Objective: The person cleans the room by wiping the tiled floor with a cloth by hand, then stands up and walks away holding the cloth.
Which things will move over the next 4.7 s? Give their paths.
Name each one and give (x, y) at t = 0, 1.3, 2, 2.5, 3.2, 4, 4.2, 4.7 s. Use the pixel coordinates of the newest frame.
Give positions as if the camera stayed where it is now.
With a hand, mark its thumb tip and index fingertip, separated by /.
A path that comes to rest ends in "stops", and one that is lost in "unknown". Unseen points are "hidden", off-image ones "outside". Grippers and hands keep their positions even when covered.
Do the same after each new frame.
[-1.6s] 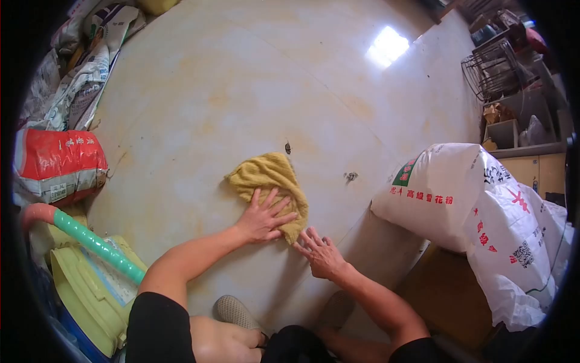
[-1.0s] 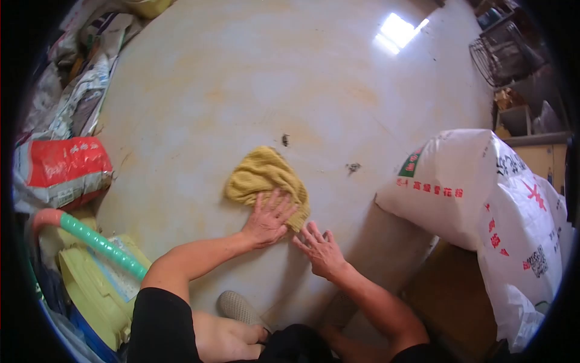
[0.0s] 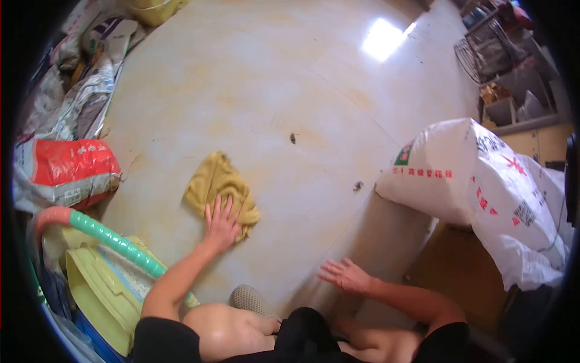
yellow cloth: (220, 192) (155, 192) (138, 162) (196, 155) (322, 91) (220, 67) (217, 64) (219, 70)
left hand: (240, 228)/(243, 208) (166, 182)/(159, 177) (192, 221)/(180, 214) (215, 273)/(214, 266) (185, 250)/(188, 246) (189, 91)/(193, 87) (220, 81)/(221, 83) (243, 73)/(233, 61)
right hand: (337, 282)/(319, 274) (194, 228)/(181, 216) (142, 178)/(134, 170) (202, 181)/(196, 174) (324, 112)/(323, 95) (223, 85)/(211, 75) (241, 83)/(234, 68) (262, 75)/(257, 71)

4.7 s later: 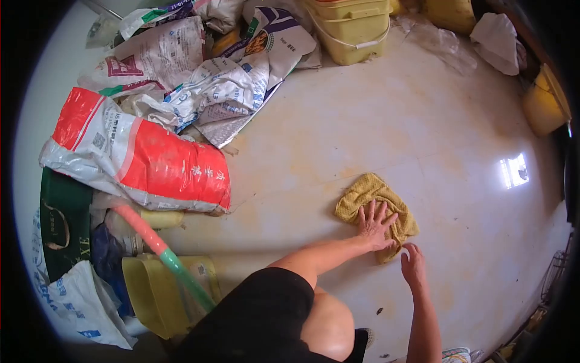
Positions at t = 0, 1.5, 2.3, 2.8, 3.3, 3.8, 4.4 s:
yellow cloth: (377, 211) (285, 108) (296, 186) (427, 194) (438, 222) (422, 338) (451, 216)
left hand: (393, 239)/(394, 211) (307, 103)/(293, 97) (302, 217)/(308, 194) (423, 229)/(436, 213) (385, 220)/(396, 212) (381, 243)/(392, 239) (373, 236)/(384, 229)
right hand: (404, 257)/(404, 247) (382, 220)/(392, 197) (378, 225)/(384, 205) (419, 241)/(433, 231) (418, 225)/(433, 215) (432, 328)/(426, 343) (427, 230)/(438, 212)

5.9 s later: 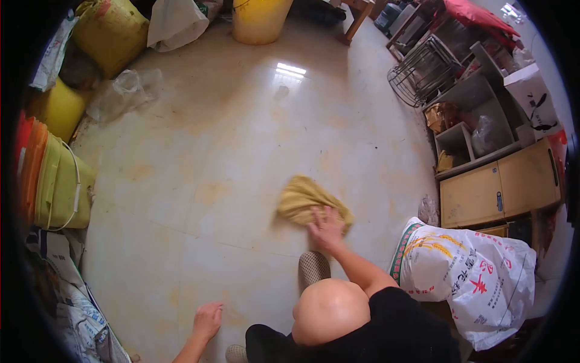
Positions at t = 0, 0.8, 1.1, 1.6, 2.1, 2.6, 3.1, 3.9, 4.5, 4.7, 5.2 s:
yellow cloth: (312, 205) (250, 180) (213, 268) (334, 147) (361, 163) (281, 178) (177, 176) (152, 155) (114, 209) (114, 188) (147, 137)
left hand: (221, 311)/(222, 307) (189, 325)/(191, 323) (196, 330)/(199, 328) (205, 322)/(208, 321) (242, 243)/(241, 242) (296, 189)/(285, 175) (197, 179)/(175, 167) (174, 152)/(155, 142) (130, 210)/(118, 199) (131, 186)/(118, 177) (137, 153)/(136, 147)
right hand: (308, 225)/(314, 208) (241, 202)/(236, 191) (225, 281)/(213, 279) (328, 161)/(334, 149) (344, 162)/(355, 152) (310, 201)/(310, 184) (280, 178)/(272, 165) (319, 217)/(311, 211) (238, 166)/(237, 160) (206, 154)/(201, 149) (156, 153)/(151, 151)

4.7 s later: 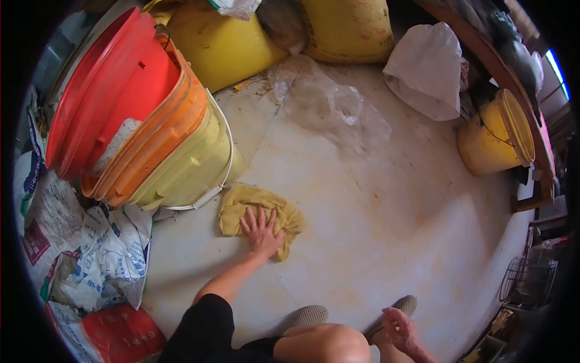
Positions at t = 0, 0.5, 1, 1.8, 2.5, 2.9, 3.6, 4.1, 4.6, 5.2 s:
yellow cloth: (260, 216) (341, 220) (406, 207) (394, 151) (392, 203) (409, 187) (339, 142) (339, 200) (424, 252) (418, 190)
left hand: (282, 231)/(273, 210) (318, 223)/(321, 215) (291, 188)/(281, 174) (290, 189)/(283, 174) (289, 189)/(283, 173) (291, 188)/(284, 172) (285, 187)/(274, 172) (287, 186)/(275, 172) (368, 291)/(376, 275) (354, 277)/(353, 262)
right hand: (387, 326)/(386, 313) (341, 253)/(336, 241) (392, 210)/(401, 195) (378, 151)/(382, 137) (378, 218)/(385, 201) (395, 179)/(407, 169) (326, 143)/(328, 126) (327, 221)/(319, 206) (415, 266)/(413, 250) (405, 195)/(404, 181)

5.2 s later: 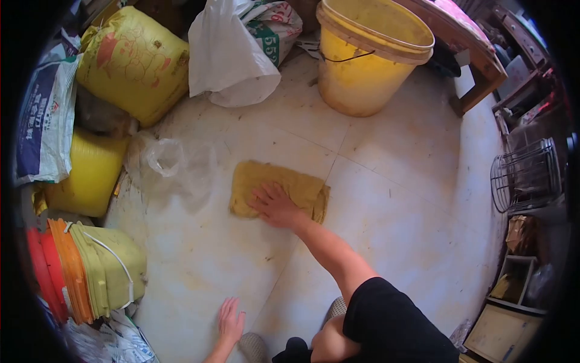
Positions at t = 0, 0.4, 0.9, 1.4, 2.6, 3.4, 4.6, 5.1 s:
yellow cloth: (278, 193) (374, 173) (435, 237) (403, 213) (290, 103) (382, 173) (458, 231) (429, 266)
left hand: (243, 314)/(237, 301) (251, 322)/(245, 307) (290, 300)/(285, 276) (400, 242)/(404, 223) (304, 106)/(295, 92) (365, 189)/(374, 172) (442, 236)/(453, 231) (415, 263)/(423, 263)
right hand: (263, 209)/(253, 196) (359, 176)/(368, 160) (429, 225)/(443, 221) (384, 222)/(386, 204) (403, 253)/(405, 240) (384, 223)/(387, 205) (455, 242)/(462, 234) (420, 281)/(429, 268)

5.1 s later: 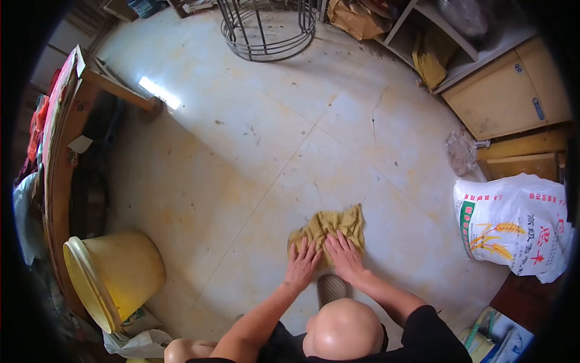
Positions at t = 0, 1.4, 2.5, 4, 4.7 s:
yellow cloth: (327, 235) (339, 237) (405, 224) (278, 148) (265, 118)
left hand: (310, 264)/(318, 247) (317, 265)/(328, 248) (376, 240)/(393, 233) (255, 185)/(260, 162) (267, 139)/(261, 118)
right hand: (338, 258)/(328, 240) (346, 260)/(346, 241) (402, 241)/(412, 226) (283, 172)/(273, 151) (268, 139)/(270, 119)

